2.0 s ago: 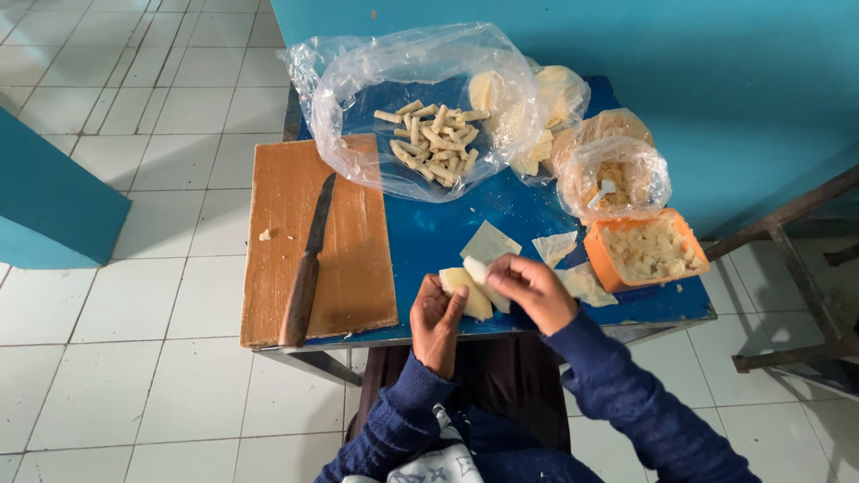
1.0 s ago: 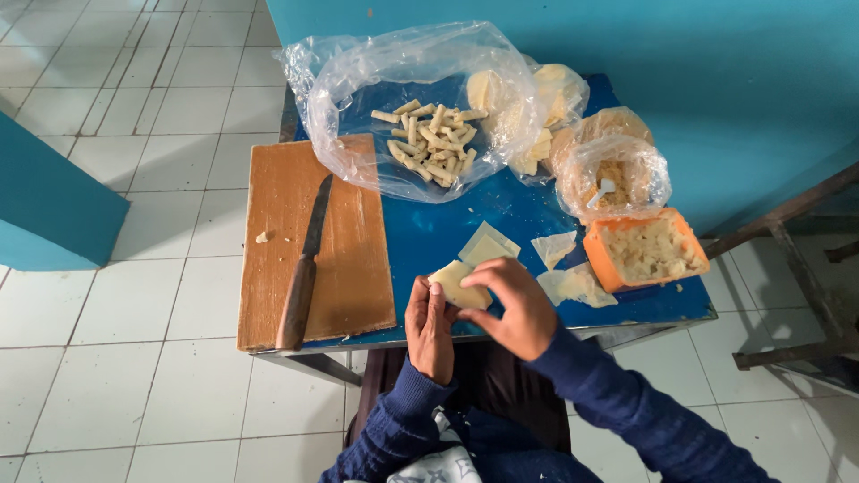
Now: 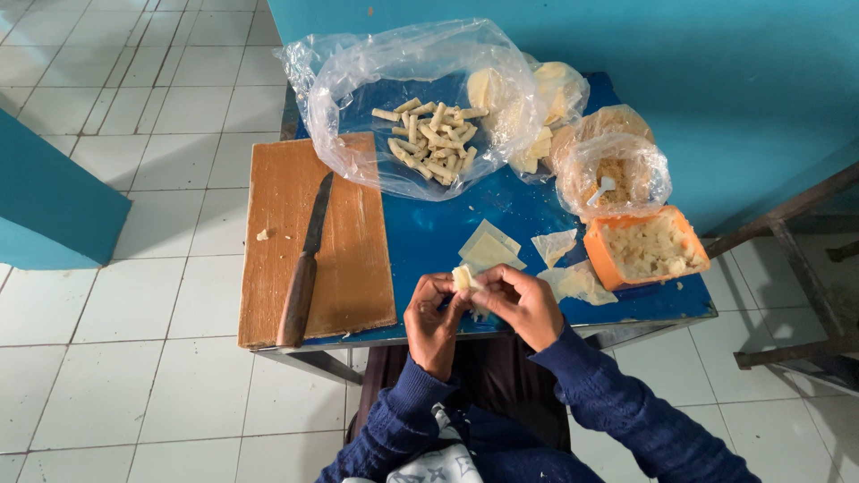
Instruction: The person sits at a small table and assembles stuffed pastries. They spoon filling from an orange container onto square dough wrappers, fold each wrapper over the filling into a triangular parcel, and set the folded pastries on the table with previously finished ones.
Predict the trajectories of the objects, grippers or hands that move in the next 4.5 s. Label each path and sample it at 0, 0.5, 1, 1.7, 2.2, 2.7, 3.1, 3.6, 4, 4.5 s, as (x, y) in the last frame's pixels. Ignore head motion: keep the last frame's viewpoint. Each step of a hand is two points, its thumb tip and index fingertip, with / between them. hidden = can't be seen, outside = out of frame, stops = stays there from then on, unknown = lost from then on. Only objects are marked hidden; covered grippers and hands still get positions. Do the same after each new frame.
pale dough wrapper: (466, 284) (450, 286) (460, 289) (467, 302) (450, 295) (460, 292) (470, 287) (458, 290) (444, 295) (457, 301)
pale dough wrapper: hidden hidden hidden hidden hidden hidden (474, 277) (495, 276) stops
pale dough wrapper: (464, 276) (486, 253) stops
left hand: (467, 291)/(460, 290) (437, 290)/(435, 285) (447, 289)/(445, 288) (455, 292)/(451, 296) (419, 293)/(426, 294) (416, 292)/(446, 286) (474, 298)/(454, 282) (448, 296)/(447, 282) (435, 296)/(434, 288) (438, 293)/(439, 288)
right hand: (481, 294)/(479, 289) (499, 260)/(492, 253) (485, 292)/(483, 272) (511, 264)/(503, 265) (503, 289)/(493, 281) (466, 310)/(469, 288) (485, 289)/(482, 290) (519, 271)/(510, 269) (519, 272)/(520, 266) (505, 302)/(500, 286)

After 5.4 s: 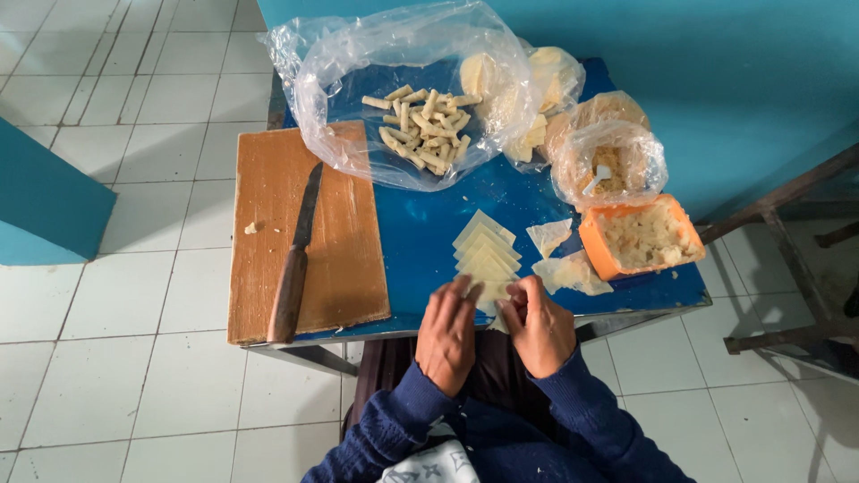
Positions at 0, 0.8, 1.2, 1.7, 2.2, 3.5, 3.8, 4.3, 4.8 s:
left hand: (471, 313)/(480, 282) (507, 346)/(501, 292) (506, 347)/(505, 295) (506, 345)/(495, 291) (505, 345)/(493, 288) (493, 313)/(472, 276) stops
right hand: (500, 302)/(516, 290) (565, 274)/(555, 265) (642, 283)/(634, 250) (630, 279)/(635, 254) (634, 281)/(644, 253) (527, 266)/(484, 246) (534, 250)/(495, 228) (531, 245)/(493, 216) (534, 230)/(475, 215)

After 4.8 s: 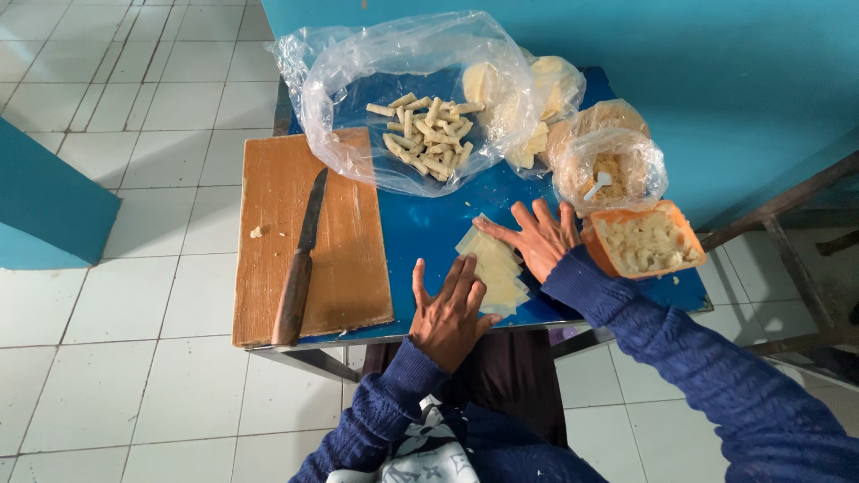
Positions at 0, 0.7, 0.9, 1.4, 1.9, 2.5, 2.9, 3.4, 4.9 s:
white plastic spoon: (600, 181) (600, 181) (600, 181) (601, 178) (619, 174) (629, 192) (647, 189) (559, 243) hidden
left hand: (497, 318)/(475, 286) (498, 316)/(475, 285) (498, 316)/(477, 286) (492, 299)/(474, 279) (483, 293)/(470, 280) (470, 291)/(455, 278) (469, 305)/(448, 293) (467, 305)/(447, 296) (469, 297)/(469, 289)
right hand: (535, 236)/(477, 221) (532, 223)/(482, 196) (527, 238)/(479, 223) (613, 182)/(594, 175) (626, 178)/(623, 170) (661, 195)/(661, 191) (681, 200)/(680, 193) (599, 245)/(592, 237) (621, 215)/(620, 193)

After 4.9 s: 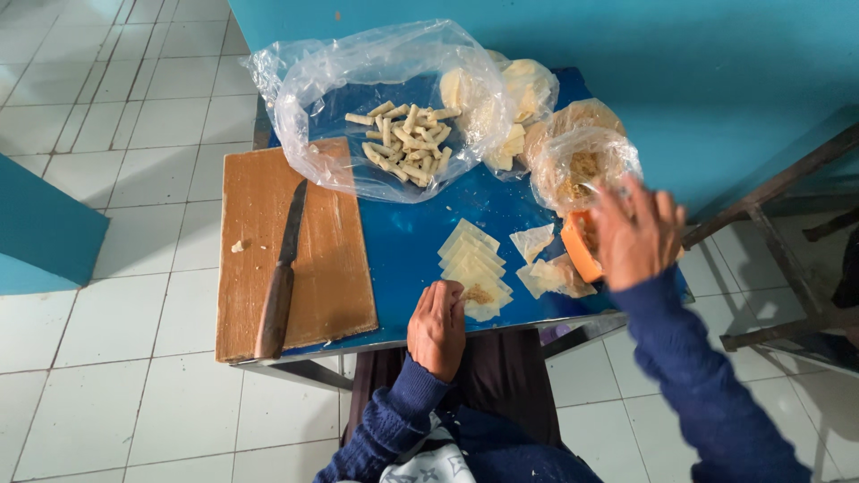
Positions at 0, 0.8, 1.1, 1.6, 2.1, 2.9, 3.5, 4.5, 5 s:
pale dough wrapper: (481, 297) (480, 299) (479, 301) (481, 291) (477, 296) (475, 293) (476, 287) (472, 269) (500, 255)
left hand: (457, 300)/(456, 292) (462, 304)/(458, 283) (481, 320)/(466, 285) (469, 295)/(471, 294) (476, 318)/(474, 292) (472, 305)/(475, 283) (472, 294)/(472, 278) (466, 294)/(467, 270) (461, 314)/(470, 283)
right hand: (602, 212)/(600, 191) (511, 303)/(500, 291) (507, 310)/(498, 298) (494, 285)/(494, 278) (488, 300)/(489, 289) (483, 288)/(484, 281) (486, 283)/(487, 273) (499, 273)/(483, 258) (516, 257)/(507, 247)

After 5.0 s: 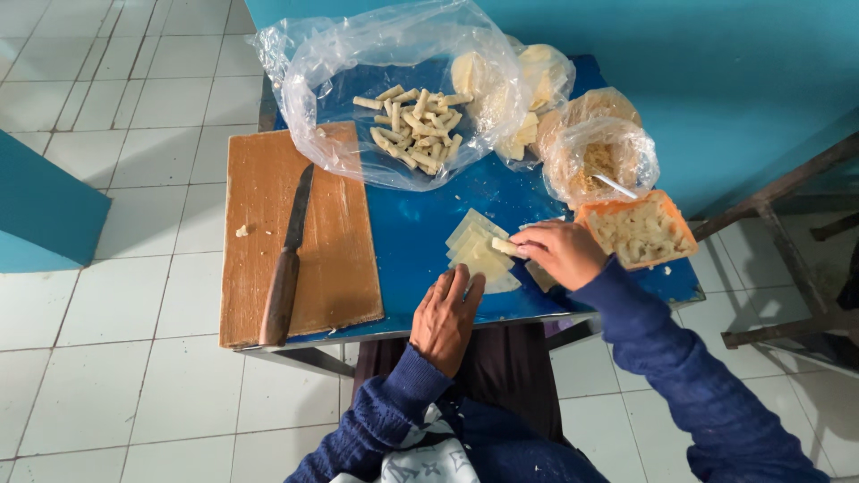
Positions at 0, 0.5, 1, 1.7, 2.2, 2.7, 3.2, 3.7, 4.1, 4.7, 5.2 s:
white plastic spoon: (613, 185) (613, 185) (613, 185) (601, 173) (612, 178) (542, 225) (499, 275) (531, 238) (639, 161) stops
pale dough wrapper: (507, 247) (497, 277) (476, 261) hidden hidden hidden hidden hidden hidden hidden hidden
left hand: (465, 305)/(476, 274) (489, 288)/(492, 264) (477, 284)/(458, 257) (457, 280)/(449, 275) (451, 278)/(445, 271) (458, 278)/(451, 274) (461, 278)/(454, 261) (466, 276)/(464, 256) (479, 301)/(474, 264) (477, 293)/(476, 264) (482, 298)/(477, 274)
right hand: (523, 249)/(514, 239) (512, 273)/(506, 265) (489, 256)/(487, 245) (614, 181)/(614, 174) (627, 176)/(625, 174) (571, 227)/(560, 221) (533, 285)/(520, 274) (572, 265)/(558, 252) (588, 213)/(575, 204) (514, 285)/(511, 272) (499, 278)/(498, 272)

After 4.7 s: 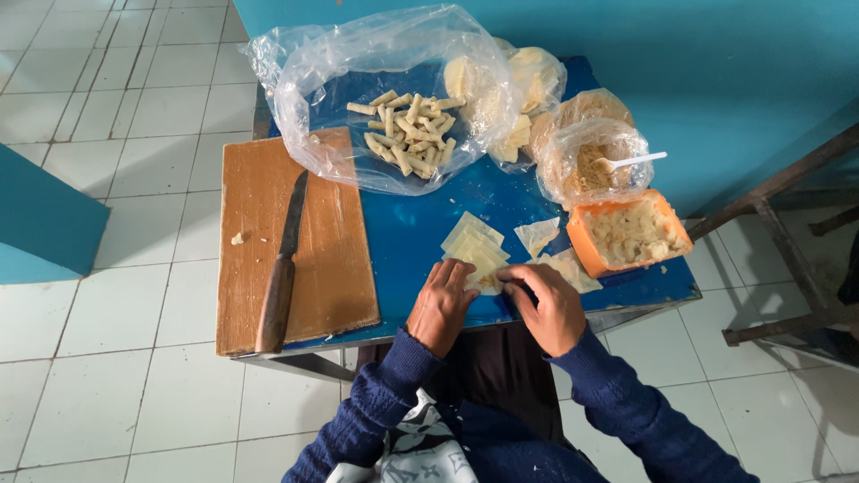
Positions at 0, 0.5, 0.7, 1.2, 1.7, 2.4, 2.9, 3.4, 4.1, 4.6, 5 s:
pale dough wrapper: (486, 280) (482, 278) (481, 273) (480, 277) (481, 276) (474, 276) (473, 269) (473, 262) (473, 237) hidden hidden
left hand: (475, 295)/(473, 267) (480, 301)/(474, 276) (468, 271)/(470, 269) (468, 285)/(470, 270) (467, 271)/(469, 272) (469, 282)/(474, 266) (471, 276)/(470, 259) (465, 285)/(462, 260) (492, 309)/(489, 275) (493, 311)/(493, 277) (456, 277)/(441, 264)
right hand: (512, 287)/(508, 274) (497, 280)/(495, 274) (492, 269)/(493, 263) (491, 282)/(489, 269) (486, 283)/(488, 269) (482, 272)/(486, 268) (483, 271)/(487, 261) (499, 272)/(485, 252) (484, 240)/(469, 207) (589, 137)/(578, 129) (636, 160)/(639, 157)

